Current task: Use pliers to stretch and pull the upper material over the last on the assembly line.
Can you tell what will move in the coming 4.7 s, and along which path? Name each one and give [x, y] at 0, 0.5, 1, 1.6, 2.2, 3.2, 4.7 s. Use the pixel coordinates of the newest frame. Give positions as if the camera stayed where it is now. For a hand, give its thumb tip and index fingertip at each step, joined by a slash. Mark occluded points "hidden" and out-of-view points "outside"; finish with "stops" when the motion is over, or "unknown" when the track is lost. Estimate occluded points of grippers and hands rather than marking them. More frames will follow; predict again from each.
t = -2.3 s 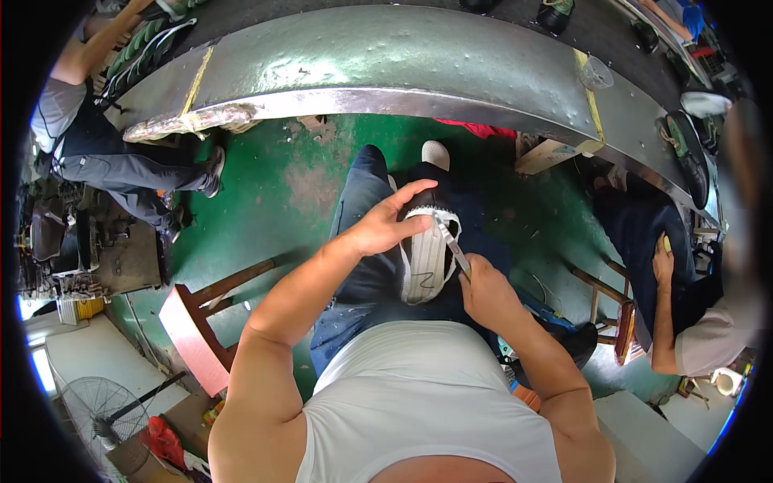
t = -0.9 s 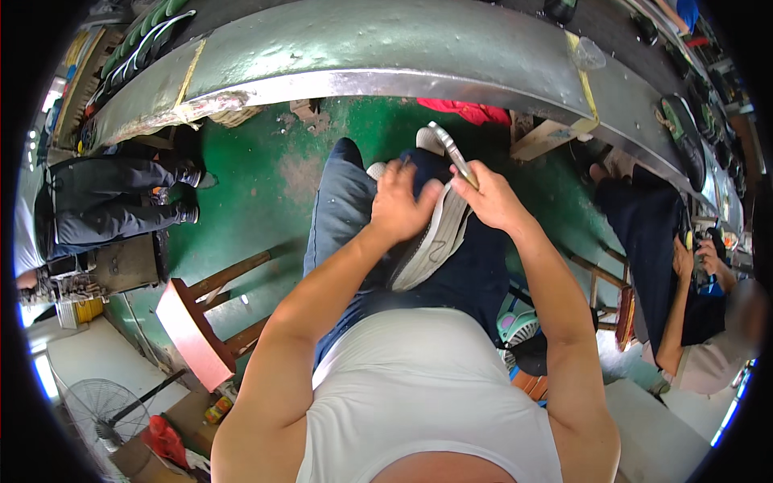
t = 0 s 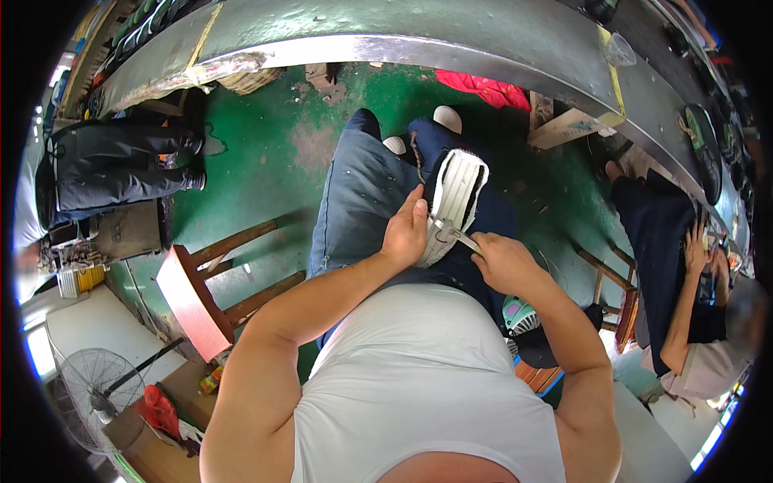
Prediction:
black shoe on green last with white insole: [453, 205] [455, 203] [445, 209] [439, 172] [438, 197] [438, 207] [434, 205]
metal lasting pliers: [461, 238] [479, 214] [485, 204] [511, 225] [472, 217] [460, 200] [450, 173]
left hand: [420, 201]/[416, 187] [437, 217]/[447, 186] [422, 248]/[419, 195] [460, 135]/[448, 111] [435, 205]/[426, 187] [419, 174]/[443, 188] [439, 185]/[417, 164]
right hand: [481, 256]/[483, 241] [493, 237]/[498, 223] [485, 223]/[492, 233] [499, 245]/[496, 234] [477, 243]/[476, 226] [469, 221]/[483, 222] [460, 186]/[471, 199]

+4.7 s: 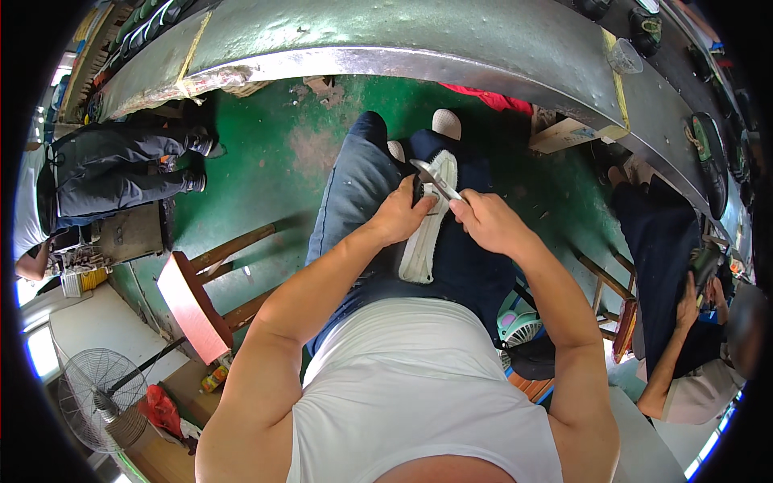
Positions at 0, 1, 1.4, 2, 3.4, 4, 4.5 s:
black shoe on green last with white insole: [428, 217] [430, 216] [433, 216] [415, 182] [498, 103] outside [606, 1]
metal lasting pliers: [442, 187] [454, 261] [463, 273] [468, 259] [461, 263] stops
left hand: [432, 198]/[412, 174] [427, 227]/[412, 191] [429, 252]/[405, 202] [381, 192]/[416, 170] [481, 25]/[453, 9] outside outside
right hand: [453, 201]/[464, 213] [466, 286]/[471, 274] [475, 297]/[484, 294] [469, 286]/[482, 282] [456, 167]/[539, 104] [592, 10]/outside [554, 0]/outside

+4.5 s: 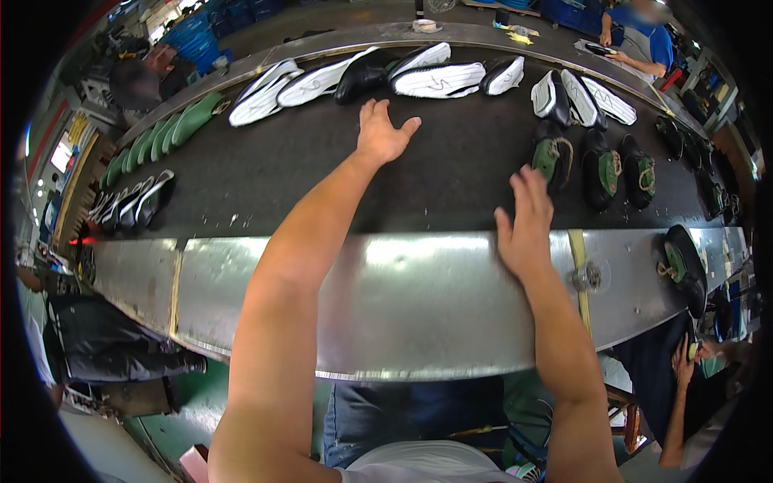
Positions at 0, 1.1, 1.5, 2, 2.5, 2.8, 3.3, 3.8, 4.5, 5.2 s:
metal lasting pliers: [473, 431] [473, 431] [443, 453] [479, 399] [408, 388] [425, 330] [458, 392] [448, 379] [478, 450] [485, 455]
black shoe on green last with white insole: [437, 81] [302, 310] [296, 351] outside [397, 474] [400, 458] [405, 450] [407, 442] outside outside
black shoe on last with white insole: [419, 59] [269, 239] [249, 290] stops
left hand: [415, 119]/[383, 102] [278, 316]/[245, 301] [331, 321]/[307, 260] [384, 436]/[360, 387] [401, 435]/[398, 400] [404, 421]/[407, 387] [400, 413]/[407, 380] [410, 398]/[409, 374] outside outside
right hand: [506, 213]/[525, 177] [480, 229]/[488, 208] [446, 475]/[455, 460] [461, 467]/[463, 448] [412, 435]/[404, 426] [416, 406]/[420, 395] [440, 445]/[434, 443] [445, 427]/[446, 416] outside outside/[452, 478]

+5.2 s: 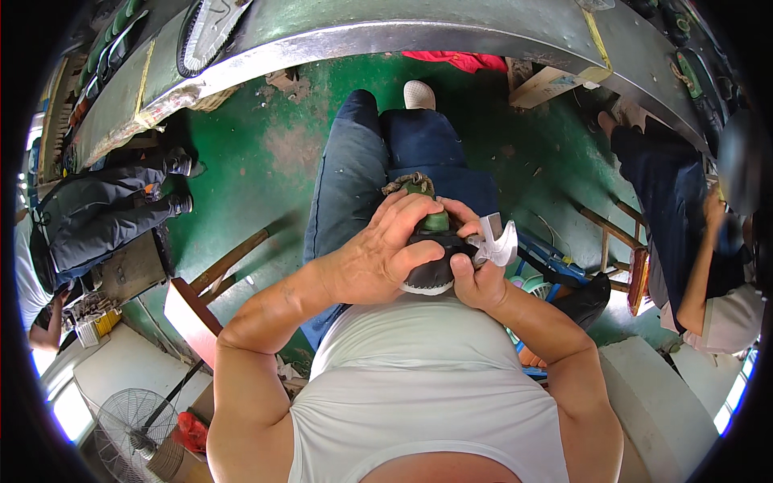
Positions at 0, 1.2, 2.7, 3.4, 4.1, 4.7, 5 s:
metal lasting pliers: [493, 245] [446, 185] [460, 152] [440, 134] [414, 133] [463, 111] [483, 198]
black shoe on green last with white insole: [426, 239] [400, 182] [415, 176] [406, 170] [396, 176] [438, 174] [436, 156]
left hand: [417, 267]/[440, 252] [422, 295]/[404, 239] [375, 133]/[397, 125] [372, 132]/[383, 131] [375, 149]/[379, 147] [474, 229]/[502, 207] [440, 180]/[433, 134]
right hand: [452, 255]/[460, 226] [435, 166]/[402, 157] [437, 169]/[430, 154] [423, 143]/[426, 146] [404, 134]/[409, 148] [454, 133]/[430, 136] [456, 150]/[442, 155]

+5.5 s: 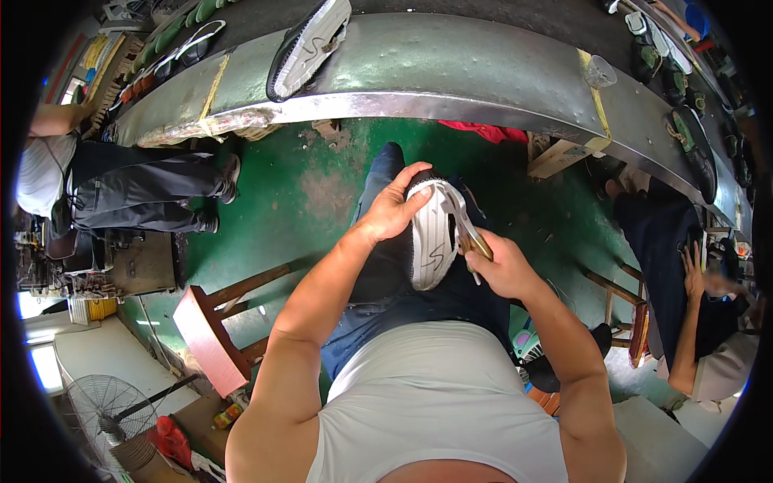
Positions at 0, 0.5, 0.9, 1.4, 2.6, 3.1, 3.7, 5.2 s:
metal lasting pliers: [469, 232] [458, 227] [461, 247] [491, 264] [465, 254] [483, 258] [459, 248] [477, 253]
black shoe on green last with white insole: [432, 232] [432, 231] [426, 233] [447, 247] [447, 245] [448, 246] [451, 246] [439, 243]
left hand: [431, 191]/[430, 167] [428, 195]/[431, 165] [428, 183]/[426, 167] [426, 273]/[413, 265] [436, 243]/[427, 214] [439, 246]/[448, 218] [438, 257]/[420, 216] [438, 221]/[418, 227]
right hand: [469, 256]/[464, 242] [463, 250]/[466, 232] [478, 277]/[474, 255] [492, 291]/[491, 284] [461, 276]/[461, 279] [481, 274]/[478, 276] [466, 257]/[475, 257] [479, 277]/[483, 271]

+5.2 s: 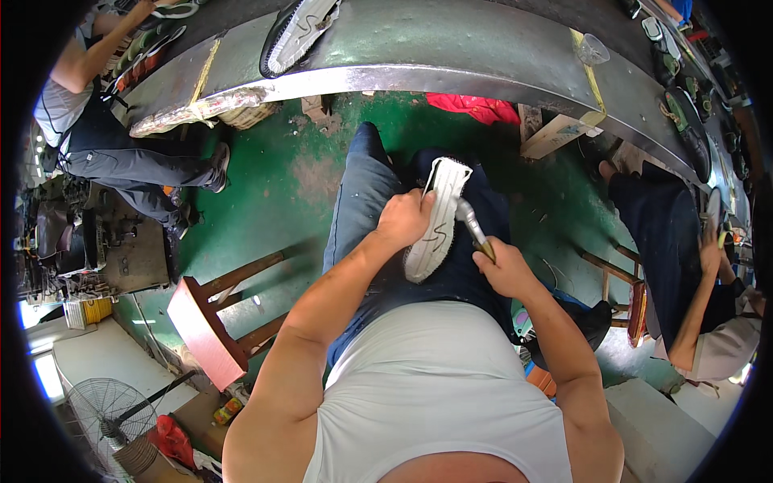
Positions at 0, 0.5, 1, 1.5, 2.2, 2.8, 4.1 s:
metal lasting pliers: [475, 229] [460, 241] [467, 237] [467, 220] [474, 207] [497, 219] [493, 162]
black shoe on green last with white insole: [436, 220] [444, 224] [442, 218] [444, 217] [450, 217] [437, 217] [437, 130]
left hand: [434, 198]/[415, 205] [422, 259]/[424, 210] [413, 213]/[414, 209] [429, 223]/[423, 197] [440, 236]/[454, 206] [443, 215]/[423, 192] [405, 106]/[436, 109]
right hand: [478, 253]/[481, 248] [483, 257]/[476, 229] [481, 248]/[478, 224] [484, 235]/[485, 219] [479, 223]/[488, 221] [489, 238]/[490, 239] [464, 191]/[472, 165]

